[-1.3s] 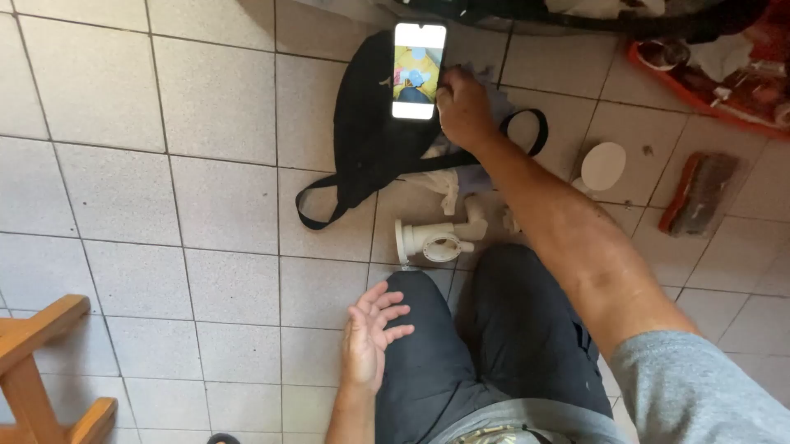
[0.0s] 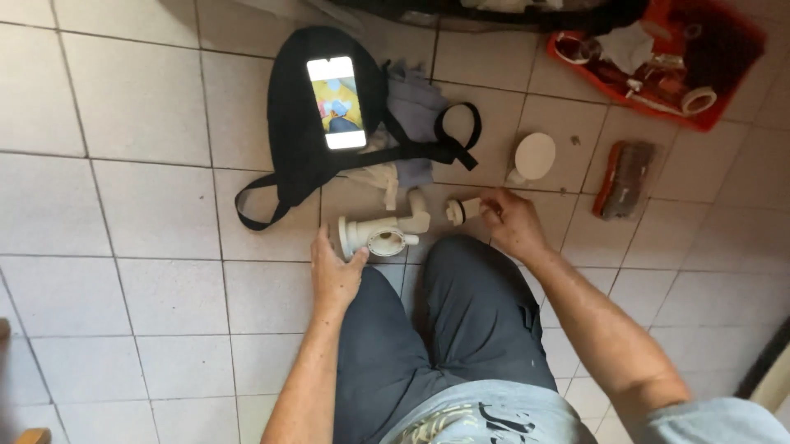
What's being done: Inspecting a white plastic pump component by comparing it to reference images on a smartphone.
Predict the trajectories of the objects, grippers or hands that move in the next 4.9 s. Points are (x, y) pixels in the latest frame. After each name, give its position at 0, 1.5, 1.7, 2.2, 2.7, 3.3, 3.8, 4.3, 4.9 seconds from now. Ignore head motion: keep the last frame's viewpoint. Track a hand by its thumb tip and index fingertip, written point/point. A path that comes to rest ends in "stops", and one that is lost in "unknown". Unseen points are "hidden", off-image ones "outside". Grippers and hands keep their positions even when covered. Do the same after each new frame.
translucent white plastic bag: (278, 9) (216, 19) (204, 42) (181, 98) (206, 174) (221, 237) (249, 195) (257, 204) (235, 199)
left hand: (365, 252)/(322, 225) (197, 104)/(194, 114) (160, 114)/(166, 118) (98, 141)/(108, 125) (80, 268)/(115, 279) (225, 317)/(164, 272) (215, 314)/(113, 274) (221, 328)/(131, 271) (224, 338)/(139, 279)
right hand: (485, 207)/(481, 195) (361, 190)/(356, 177) (342, 196)/(335, 181) (272, 220)/(265, 194) (276, 191)/(279, 145) (286, 267)/(266, 257) (300, 180)/(296, 167) (267, 196)/(275, 202) (236, 218)/(236, 205)

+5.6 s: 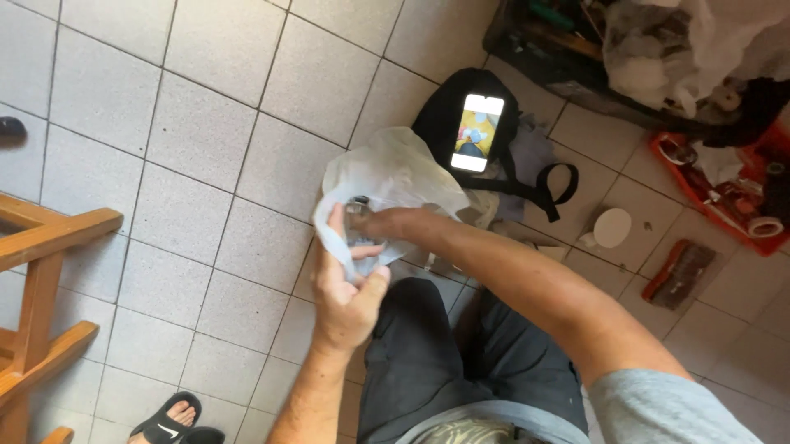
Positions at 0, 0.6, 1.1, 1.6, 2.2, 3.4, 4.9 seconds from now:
black smartphone: (476, 133) (476, 133) (476, 133) (476, 133) (476, 133) (481, 129) (531, 370)
translucent white plastic bag: (385, 191) (396, 219) (390, 212) (374, 206) (360, 210) (374, 209) (374, 209)
grey pump motor with white impeller: (359, 218) (489, 320) (539, 356) (537, 354) (537, 328) (524, 323) outside
left hand: (379, 269)/(336, 206) (339, 312)/(314, 289) (445, 309)/(434, 295) (423, 221)/(403, 225) (392, 246)/(418, 270) (484, 184)/(456, 158) (549, 443)/(503, 355)
right hand: (357, 226)/(369, 201) (522, 330)/(460, 296) (580, 327)/(519, 327) (567, 319)/(516, 329) (564, 295)/(511, 304) (556, 291)/(505, 297) outside/(541, 381)

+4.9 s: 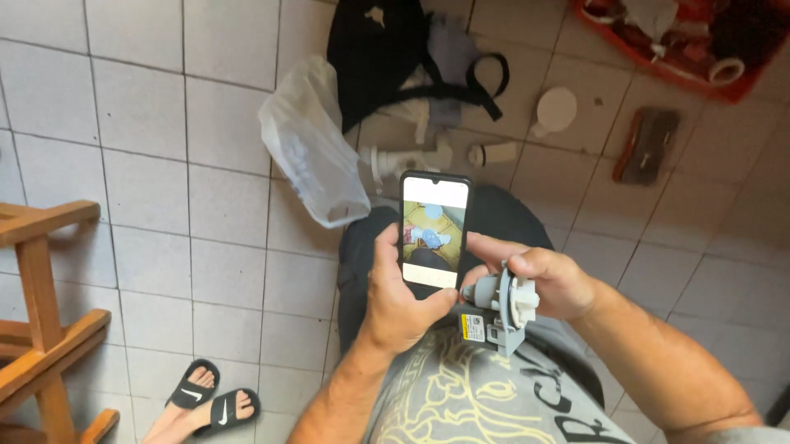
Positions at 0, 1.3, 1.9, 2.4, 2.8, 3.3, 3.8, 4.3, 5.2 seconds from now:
black smartphone: (432, 232) (409, 328) (421, 347) (426, 349) (419, 346) (397, 341) (404, 338) stops
grey pump motor with white impeller: (499, 308) (511, 412) outside outside (550, 429) (500, 353) (492, 356) stops
left hand: (458, 296)/(408, 228) (337, 361)/(396, 310) (339, 377)/(407, 329) (339, 381)/(411, 328) (333, 379)/(405, 324) (316, 383)/(386, 327) (319, 381)/(391, 320) (322, 385)/(386, 314) (329, 398)/(396, 301)
right hand: (521, 268)/(442, 239) (552, 397)/(474, 368) (542, 438)/(522, 440) outside/(491, 417) (572, 420)/(501, 400) (501, 398)/(483, 307) (492, 401)/(476, 316) (490, 396)/(473, 314) (493, 403)/(471, 319)

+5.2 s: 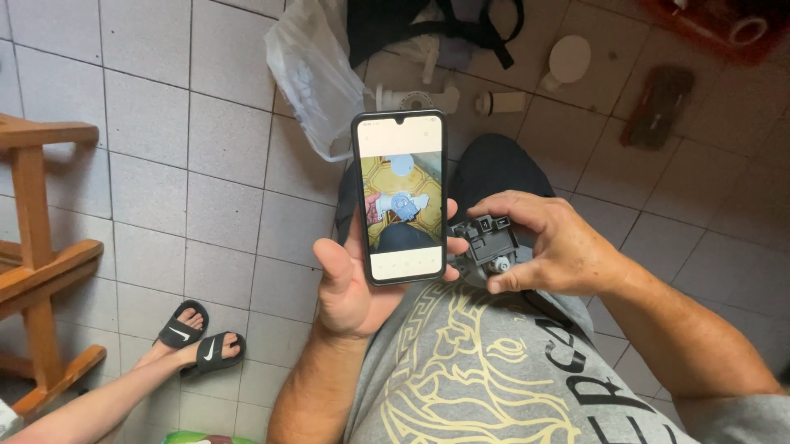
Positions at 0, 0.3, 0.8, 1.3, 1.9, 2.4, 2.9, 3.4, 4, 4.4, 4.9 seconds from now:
black smartphone: (402, 199) (407, 200) (405, 198) (449, 184) (442, 199) stops
grey pump motor with white impeller: (489, 247) (487, 246) (494, 260) (457, 345) (448, 350) (451, 345) (451, 346) (450, 343) stops
left hand: (321, 249)/(396, 179) (323, 251)/(398, 180) (324, 250)/(397, 180) (407, 250)/(436, 171) (455, 316)/(441, 192) (459, 312)/(441, 185) (455, 312)/(437, 190) (454, 312)/(432, 186) (454, 314)/(432, 186) (452, 312)/(428, 188) (453, 304)/(439, 186)
right hand: (487, 294)/(471, 215) (489, 294)/(472, 214) (489, 306)/(477, 224) (455, 393)/(438, 303) (467, 407)/(457, 305) (529, 252)/(529, 223) (467, 216)/(476, 215) (458, 226)/(473, 181) (459, 228)/(476, 177) (462, 224)/(479, 179) (470, 278)/(483, 228)

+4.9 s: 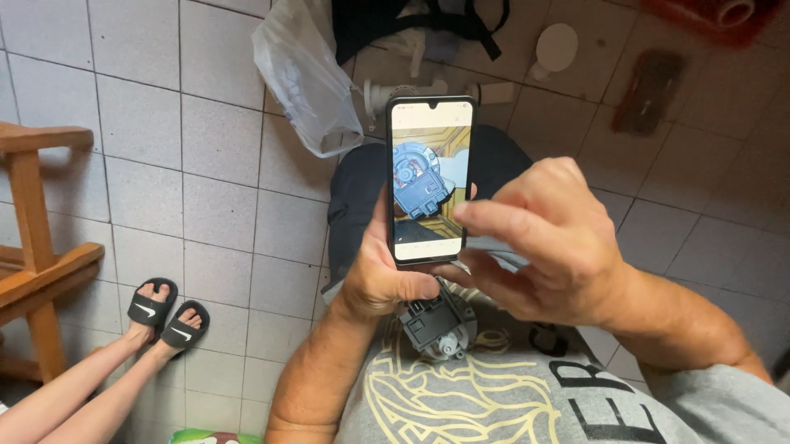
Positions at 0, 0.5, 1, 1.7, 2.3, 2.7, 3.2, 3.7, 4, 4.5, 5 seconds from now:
black smartphone: (430, 180) (428, 173) (392, 149) (426, 154) (433, 159) (445, 169) (451, 171) (450, 174) stops
grey pump motor with white impeller: (437, 323) (437, 287) (464, 308) (465, 289) (448, 293) (446, 306) (444, 311) stops
left hand: (440, 287)/(424, 173) (424, 249)/(420, 167) (366, 223)/(386, 140) (412, 215)/(411, 144) (445, 242)/(419, 146) (449, 262)/(433, 157) (447, 268)/(445, 166) (444, 273)/(441, 168) stops
right hand: (452, 259)/(463, 210) (427, 340)/(392, 328) (475, 343)/(485, 276) (466, 341)/(505, 277) (462, 341)/(491, 283) (483, 368)/(487, 299) (473, 201)/(472, 182) (465, 191)/(479, 165) (466, 192)/(479, 167) (466, 190)/(477, 172) (509, 205)/(526, 183)

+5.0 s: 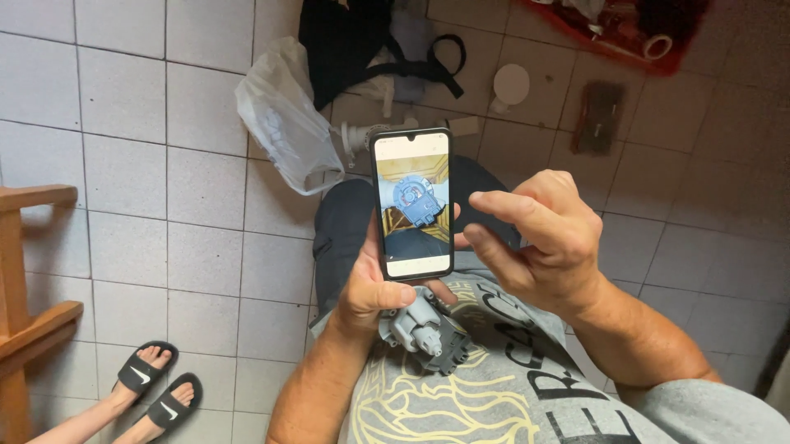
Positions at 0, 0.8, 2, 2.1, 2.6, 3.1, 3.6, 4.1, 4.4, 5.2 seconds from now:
black smartphone: (413, 205) (415, 205) (397, 203) (397, 201) (390, 194) (369, 170) (327, 114) (344, 61) (347, 48) (342, 45)
grey pump motor with white impeller: (423, 331) (428, 333) (412, 327) (411, 325) (402, 317) (384, 285) (370, 215) (384, 172) (386, 145) (419, 158)
left hand: (415, 296)/(409, 193) (412, 303)/(399, 192) (369, 306)/(376, 189) (364, 307)/(376, 190) (349, 299)/(370, 185) (335, 250)/(368, 166) (275, 131)/(331, 110) (318, 65)/(347, 62) (322, 54)/(351, 53) (332, 64)/(327, 85)
right hand: (466, 224)/(478, 203) (466, 378)/(446, 302) (446, 347)/(418, 305) (443, 339)/(414, 311) (436, 323)/(408, 314) (429, 329)/(399, 289) (401, 226)/(383, 214) (407, 168)/(398, 176) (407, 141)/(401, 149) (430, 170)/(429, 144)

